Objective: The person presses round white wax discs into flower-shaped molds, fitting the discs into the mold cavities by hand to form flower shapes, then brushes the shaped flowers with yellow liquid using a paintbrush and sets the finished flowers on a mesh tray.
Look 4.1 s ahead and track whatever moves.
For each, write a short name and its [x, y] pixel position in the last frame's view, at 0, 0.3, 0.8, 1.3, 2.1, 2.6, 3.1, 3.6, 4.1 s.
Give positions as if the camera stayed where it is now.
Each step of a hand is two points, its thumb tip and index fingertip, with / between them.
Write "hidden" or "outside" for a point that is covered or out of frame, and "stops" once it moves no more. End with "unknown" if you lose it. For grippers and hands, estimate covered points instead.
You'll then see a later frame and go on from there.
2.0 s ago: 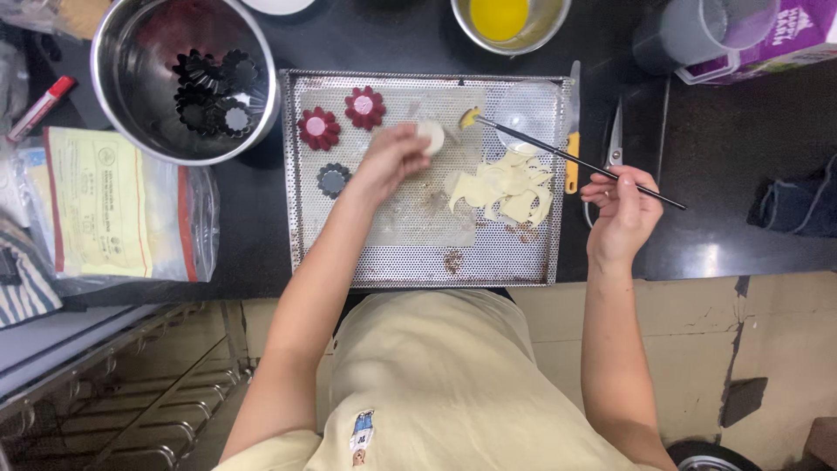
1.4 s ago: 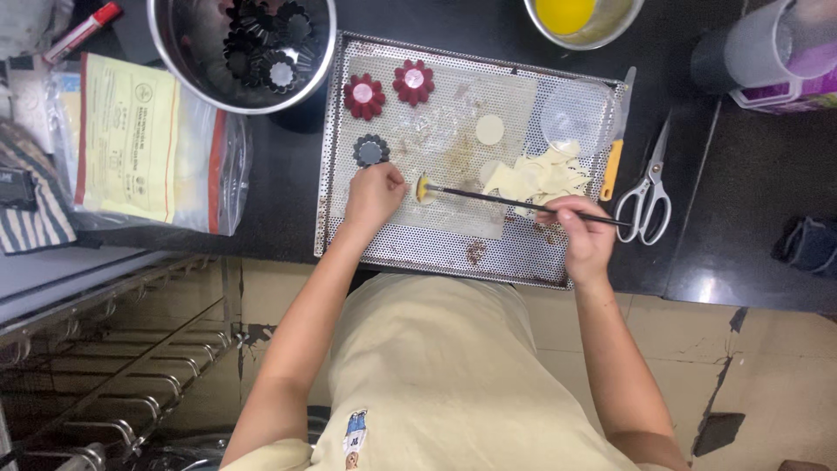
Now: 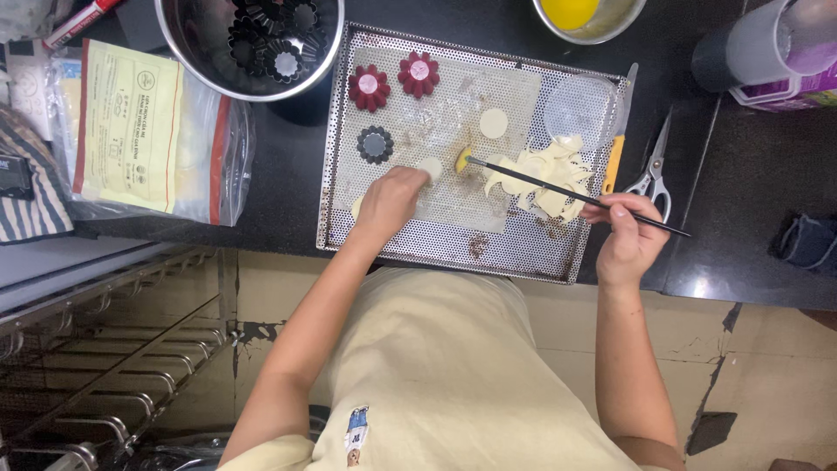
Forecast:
long black paintbrush: [573, 195] [522, 193] [525, 201] [526, 189] [610, 44] stops
round white disc: [428, 170] [431, 173] [431, 173] [431, 173] [431, 173] [437, 174] [435, 176] [433, 155] [405, 155]
dark fluted flower mold: hidden hidden hidden hidden hidden hidden hidden [384, 174] [389, 192]
left hand: [418, 183]/[427, 174] [420, 172]/[409, 170] [422, 171]/[412, 167] [423, 169]/[413, 165] [314, 141]/[309, 138] unknown
right hand: [620, 205]/[607, 200] [559, 199]/[552, 196] [555, 210]/[546, 207] [553, 195]/[545, 193] [580, 98]/[599, 79] [444, 166]/[451, 145] [444, 179]/[445, 162] [435, 162]/[432, 147] [408, 150]/[407, 130]

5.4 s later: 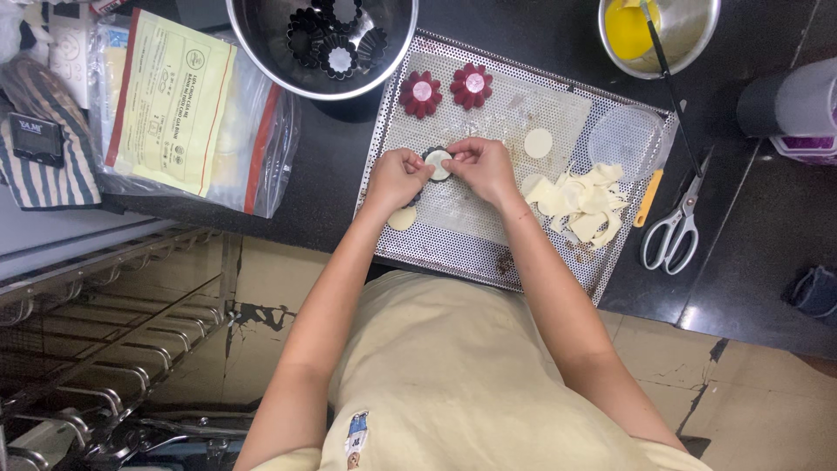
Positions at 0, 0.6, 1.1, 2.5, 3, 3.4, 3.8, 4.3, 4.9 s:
dark fluted flower mold: hidden [416, 194] hidden [416, 196] [416, 195] [414, 195] [415, 194] [417, 182] [454, 173]
left hand: [440, 163]/[428, 163] [442, 154]/[427, 163] [446, 173]/[429, 167] [448, 164]/[429, 165] [446, 150]/[428, 163] [447, 156]/[429, 163] [446, 156]/[429, 161] [417, 169]/[420, 143] [429, 185]/[420, 155]
right hand: [432, 159]/[437, 144] [432, 157]/[436, 140] [431, 174]/[433, 140] [433, 158]/[434, 137] [434, 144]/[437, 139] [429, 157]/[436, 138] [428, 156]/[435, 135] [427, 213]/[437, 160] [443, 186]/[459, 151]

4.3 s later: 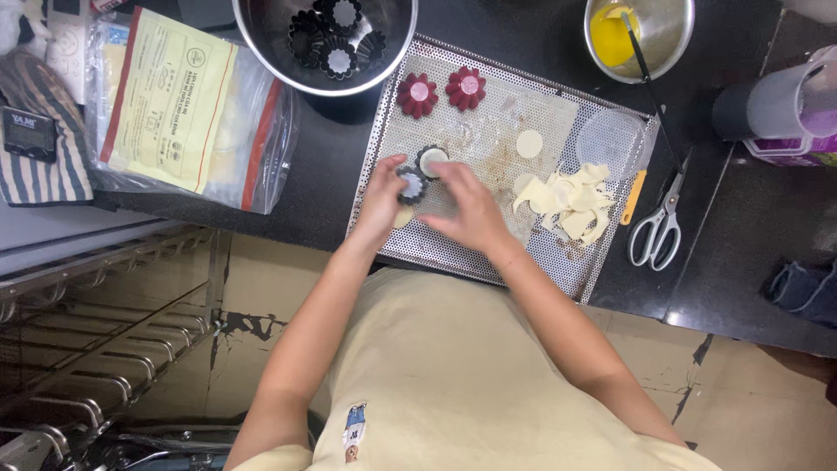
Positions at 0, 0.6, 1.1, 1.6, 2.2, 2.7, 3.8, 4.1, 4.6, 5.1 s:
long black paintbrush: [650, 89] [650, 89] [650, 89] [650, 89] [650, 89] [650, 89] [650, 89] [643, 92] [697, 175] [592, 212]
dark fluted flower mold: [433, 161] [433, 161] [433, 161] [434, 165] [462, 272] [454, 262] [402, 163] stops
dark fluted flower mold: [411, 184] [449, 175] [446, 166] [440, 160] [465, 258] [455, 253] [403, 160] stops
dark fluted flower mold: [370, 50] [370, 50] [370, 50] [370, 50] [370, 50] [370, 50] [378, 51] [380, 51] [429, 143] [422, 143]
left hand: [410, 172]/[413, 148] [422, 188]/[413, 159] [408, 210]/[406, 194] [435, 179]/[424, 153] [447, 284]/[450, 246] [442, 267]/[442, 246] [361, 33]/[362, 25] [379, 49]/[375, 59] [440, 143]/[430, 112] [503, 136]/[492, 133]
right hand: [421, 215]/[430, 162] [436, 189]/[451, 154] [435, 177]/[451, 142] [426, 175]/[442, 139] [473, 273]/[482, 255] [459, 269]/[464, 243] [625, 140]/[656, 135] [662, 90]/[665, 76] [715, 184]/[702, 177] [609, 223]/[597, 220]

